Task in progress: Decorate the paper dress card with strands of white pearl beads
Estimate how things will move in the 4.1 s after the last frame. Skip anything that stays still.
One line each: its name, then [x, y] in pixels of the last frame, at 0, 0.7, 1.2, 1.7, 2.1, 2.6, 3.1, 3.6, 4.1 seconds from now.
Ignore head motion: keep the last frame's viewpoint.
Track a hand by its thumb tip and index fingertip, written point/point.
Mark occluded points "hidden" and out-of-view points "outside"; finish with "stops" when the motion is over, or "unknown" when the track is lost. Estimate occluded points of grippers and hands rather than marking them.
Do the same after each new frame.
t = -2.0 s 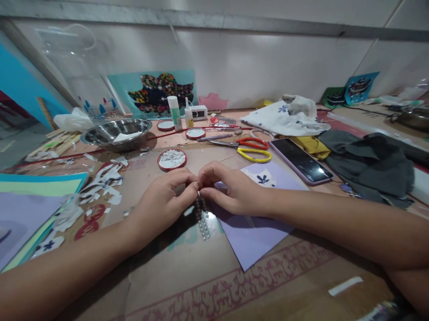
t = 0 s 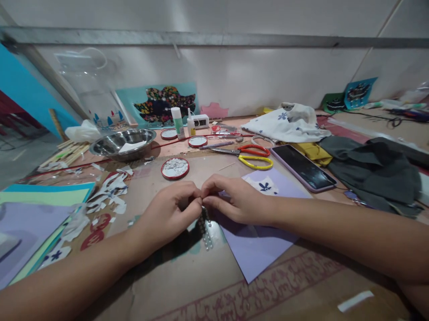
left hand: [199, 198]/[197, 213] [203, 194]/[203, 208] [199, 196]/[194, 212] [198, 201]/[193, 216] [200, 191]/[203, 205] [202, 189]/[203, 206] [203, 194]/[203, 208] [199, 198]/[195, 213] [200, 199]/[196, 213]
right hand: [204, 200]/[204, 198] [207, 193]/[205, 194] [205, 202]/[202, 198] [205, 204]/[203, 202] [205, 195]/[205, 193] [208, 191]/[206, 192] [206, 193]/[206, 195] [205, 199]/[204, 198] [205, 201]/[204, 200]

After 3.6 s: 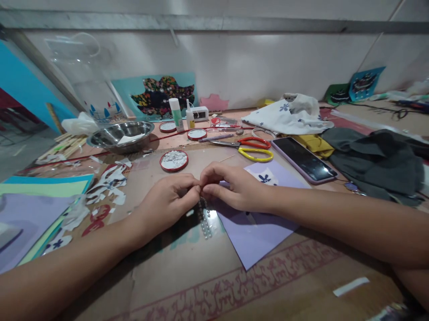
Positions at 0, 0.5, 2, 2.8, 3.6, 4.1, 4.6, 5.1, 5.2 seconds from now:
left hand: [198, 189]/[195, 203] [199, 190]/[195, 204] [201, 188]/[199, 202] [203, 184]/[202, 199] [202, 190]/[204, 198] [202, 183]/[203, 197] [202, 181]/[205, 185] [205, 185]/[208, 188] [205, 184]/[207, 188]
right hand: [204, 189]/[203, 189] [204, 192]/[203, 191] [203, 191]/[203, 188] [207, 182]/[203, 183] stops

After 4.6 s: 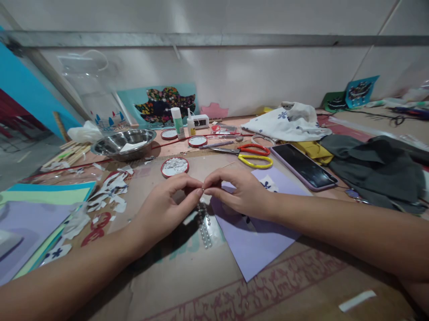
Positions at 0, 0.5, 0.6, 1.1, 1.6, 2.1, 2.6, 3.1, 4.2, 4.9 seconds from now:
left hand: [202, 189]/[205, 193] [205, 193]/[208, 196] [205, 191]/[207, 196] [202, 192]/[203, 203] [205, 186]/[206, 193] [205, 188]/[209, 192] [203, 190]/[206, 198] [204, 188]/[202, 202] [208, 187]/[207, 194] [207, 183]/[208, 190]
right hand: [204, 190]/[203, 193] [207, 189]/[204, 192] [207, 189]/[204, 191] [207, 190]/[201, 191] [203, 187]/[200, 183] [206, 184]/[205, 184] [208, 187]/[204, 189] [204, 197]/[203, 191] [205, 187]/[203, 185] [204, 188]/[201, 185]

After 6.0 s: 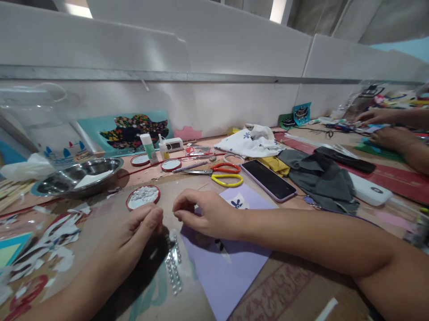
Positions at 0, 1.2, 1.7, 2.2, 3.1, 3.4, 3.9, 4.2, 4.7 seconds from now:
right hand: [175, 216]/[174, 215] [175, 219]/[174, 219] [175, 220]/[173, 218] [175, 219]/[173, 218] [177, 219]/[172, 221] [172, 223]/[170, 222] [178, 216]/[174, 218] [178, 222]/[175, 226] [172, 231]/[171, 236]

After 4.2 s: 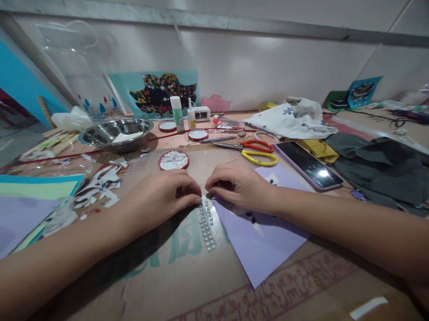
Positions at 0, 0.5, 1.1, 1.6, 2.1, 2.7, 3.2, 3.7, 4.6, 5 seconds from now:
strip of white pearl beads: [207, 224] [207, 224] [207, 224] [207, 224] [206, 233] [227, 194] [211, 186] [208, 183] [215, 196] [209, 188]
left hand: [201, 197]/[200, 199] [201, 199]/[196, 198] [202, 200]/[196, 199] [202, 199]/[197, 199] [192, 209]/[209, 207] [207, 192]/[203, 194] [205, 184]/[203, 183] [208, 184]/[204, 187] [214, 193]/[210, 199] [208, 183]/[202, 189]
right hand: [210, 190]/[207, 193] [205, 197]/[202, 201] [209, 199]/[207, 204] [212, 205]/[210, 208] [212, 196]/[209, 198] [222, 175]/[213, 193] [209, 185]/[213, 197] [214, 176]/[212, 186] [216, 180]/[218, 194] [221, 166]/[215, 172]

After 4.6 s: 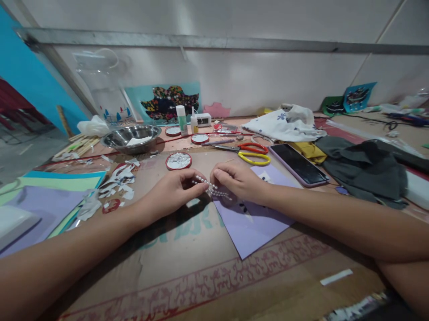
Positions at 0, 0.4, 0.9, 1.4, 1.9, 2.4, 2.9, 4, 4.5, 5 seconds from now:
strip of white pearl beads: [212, 187] [207, 180] [201, 179] [209, 176] [205, 181] [199, 192] [196, 196] [194, 192] [190, 190] [190, 190]
scissors with red and yellow handles: [244, 152] [244, 152] [244, 152] [244, 152] [244, 152] [244, 152] [242, 153] [244, 184] [247, 180] [245, 180]
left hand: [211, 185]/[208, 191] [206, 177]/[202, 183] [202, 171]/[199, 164] [204, 176]/[205, 173] [203, 176]/[205, 178] [198, 189]/[201, 189] [195, 192]/[199, 190] [199, 184]/[198, 187] [195, 176]/[196, 183] [195, 178]/[196, 184]
right hand: [213, 175]/[215, 187] [217, 163]/[213, 169] [209, 186]/[205, 188] [208, 179]/[206, 179] [209, 182]/[203, 183] [218, 164]/[216, 171] [250, 156]/[236, 148] [248, 185]/[236, 186] [248, 184]/[238, 182] unknown

